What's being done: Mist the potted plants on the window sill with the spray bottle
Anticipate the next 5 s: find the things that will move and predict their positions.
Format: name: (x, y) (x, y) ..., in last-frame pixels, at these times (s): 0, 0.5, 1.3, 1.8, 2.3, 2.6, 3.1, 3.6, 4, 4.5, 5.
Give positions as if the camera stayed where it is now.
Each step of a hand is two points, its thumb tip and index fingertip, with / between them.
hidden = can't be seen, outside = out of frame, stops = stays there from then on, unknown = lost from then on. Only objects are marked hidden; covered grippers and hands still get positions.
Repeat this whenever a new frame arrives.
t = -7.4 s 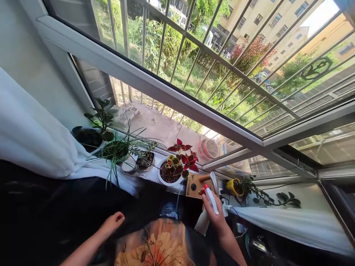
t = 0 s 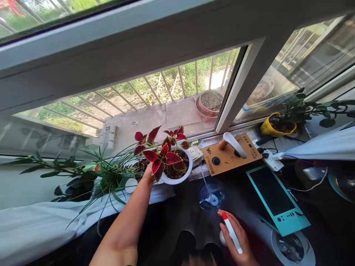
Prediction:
white spray bottle with red nozzle: (229, 233) outside outside outside outside (193, 263) (194, 254) (198, 236) (179, 250) (167, 249) (146, 257)
left hand: (162, 159)/(161, 159) (148, 258)/(154, 241) (80, 236)/(120, 199) (122, 164)/(138, 155) (131, 158)/(143, 153) (131, 158)/(142, 155) (130, 161)/(143, 156) (124, 170)/(135, 165) (127, 174)/(139, 170) (132, 168)/(140, 166) (115, 151)/(127, 147)
right hand: (224, 226)/(220, 214) outside/(228, 240) outside (157, 262)/(165, 225) (147, 248)/(164, 234) (167, 233)/(179, 229) (169, 230)/(183, 230) (175, 213)/(187, 214) (160, 227)/(168, 227) (148, 224)/(158, 229) (128, 232)/(136, 220)

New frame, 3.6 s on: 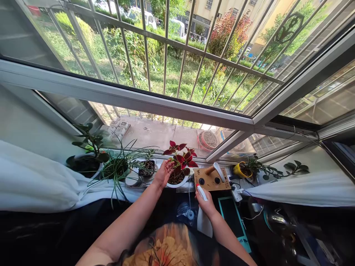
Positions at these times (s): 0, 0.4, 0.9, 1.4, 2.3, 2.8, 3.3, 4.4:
white spray bottle with red nozzle: (204, 205) (198, 205) (196, 200) (198, 192) (199, 186) (201, 188) (205, 187) (212, 190)
left hand: (164, 160)/(171, 159) (164, 163)/(172, 163) (164, 161)/(169, 162) (155, 147)/(161, 147) (176, 145)/(179, 152) (176, 148)/(181, 156) (176, 149)/(181, 156) (180, 148)/(183, 158)
right hand: (195, 190)/(196, 196) (190, 192)/(190, 196) (187, 187)/(189, 193) (189, 182)/(187, 181) (190, 177)/(188, 178) (190, 178)/(192, 184) (196, 177)/(196, 182) (206, 175)/(205, 180)

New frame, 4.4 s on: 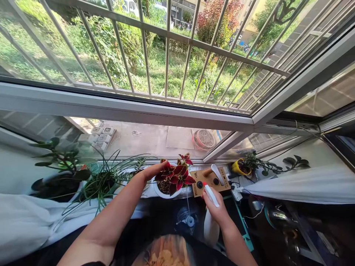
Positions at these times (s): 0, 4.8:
white spray bottle with red nozzle: (211, 209) (257, 235)
left hand: (171, 160)/(176, 170) (199, 174)/(211, 170)
right hand: (203, 190)/(202, 195) (260, 220)/(256, 213)

